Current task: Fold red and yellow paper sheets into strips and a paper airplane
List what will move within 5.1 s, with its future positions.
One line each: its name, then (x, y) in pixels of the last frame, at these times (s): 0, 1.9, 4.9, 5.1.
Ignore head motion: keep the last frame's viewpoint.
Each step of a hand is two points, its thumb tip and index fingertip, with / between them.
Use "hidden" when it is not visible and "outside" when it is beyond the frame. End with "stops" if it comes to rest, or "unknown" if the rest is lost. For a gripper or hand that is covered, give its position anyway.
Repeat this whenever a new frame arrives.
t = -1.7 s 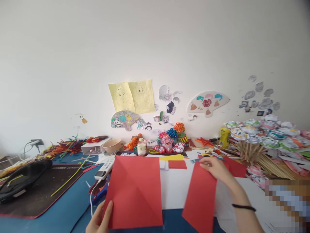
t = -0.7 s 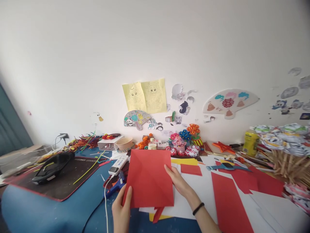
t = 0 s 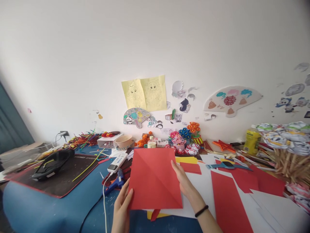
square red paper sheet: (155, 179) (131, 167) (138, 167) (138, 168)
left hand: (134, 187)/(130, 178) (107, 164)/(118, 161) (135, 162)/(133, 155) (138, 164)/(134, 154)
right hand: (173, 160)/(173, 159) (149, 153)/(145, 151) (146, 159)/(141, 157) (141, 161)/(139, 162)

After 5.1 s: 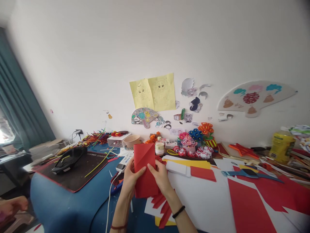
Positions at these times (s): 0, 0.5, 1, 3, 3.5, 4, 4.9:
square red paper sheet: (145, 170) (146, 172) (150, 167) (139, 173) (143, 181) (143, 163) (144, 175)
left hand: (146, 166)/(141, 155) (136, 150)/(137, 141) (133, 181)/(134, 174) unknown
right hand: (149, 163)/(147, 164) (150, 164)/(149, 163) (155, 160)/(154, 160) (155, 162)/(154, 167) (158, 160)/(154, 159) (156, 158)/(150, 157) (150, 165)/(147, 161)

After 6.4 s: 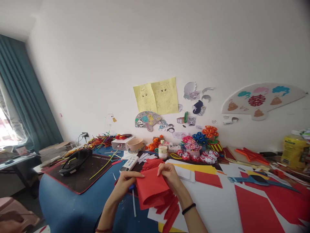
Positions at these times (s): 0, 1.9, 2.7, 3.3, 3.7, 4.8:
square red paper sheet: (152, 186) (132, 175) (106, 160) (30, 178) stops
right hand: (158, 171)/(158, 174) (151, 167)/(150, 171) (162, 161)/(160, 157) (207, 203)/(202, 196) (223, 229)/(222, 211) (179, 197)/(171, 191)

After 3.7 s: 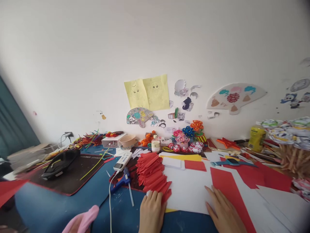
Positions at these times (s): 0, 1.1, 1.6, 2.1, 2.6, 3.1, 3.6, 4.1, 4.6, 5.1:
folded red paper strip: hidden hidden hidden hidden hidden hidden (160, 191) (154, 175) (153, 173) hidden
right hand: (208, 203)/(206, 189) (173, 184)/(165, 179) (178, 184)/(167, 182) (174, 183)/(169, 185) (174, 182)/(170, 185) (171, 187)/(167, 174) (171, 188)/(171, 187) (161, 172)/(161, 172) (168, 175)/(167, 174) (169, 189)/(168, 185)

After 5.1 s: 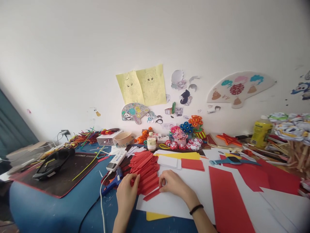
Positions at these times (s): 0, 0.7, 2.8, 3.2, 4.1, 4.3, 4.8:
long red paper offcut: (229, 201) (229, 201) (229, 201) (229, 201) (224, 198) (223, 194) (203, 185)
folded red paper strip: (152, 195) (149, 177) hidden hidden hidden hidden hidden
left hand: (138, 175)/(138, 179) (143, 182)/(143, 183) (199, 186)/(209, 190) (193, 175)/(199, 177) (208, 185)/(207, 184) (205, 185)/(207, 185) (195, 175)/(198, 173)
right hand: (162, 192)/(161, 188) (160, 174)/(159, 176) unknown

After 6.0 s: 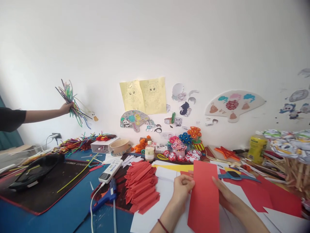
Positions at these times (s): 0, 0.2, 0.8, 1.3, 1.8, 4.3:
long red paper offcut: (204, 197) (207, 195) (209, 197) (204, 174) (196, 184) (264, 208)
left hand: (198, 180)/(195, 183) (196, 178)/(193, 178) (205, 182)/(195, 163) (204, 183)/(201, 168) (195, 172)/(196, 174) unknown
right hand: (209, 176)/(199, 175) (210, 173)/(199, 172) (210, 174)/(202, 172) (208, 171)/(201, 164) (205, 173)/(198, 170) (191, 183)/(184, 176)

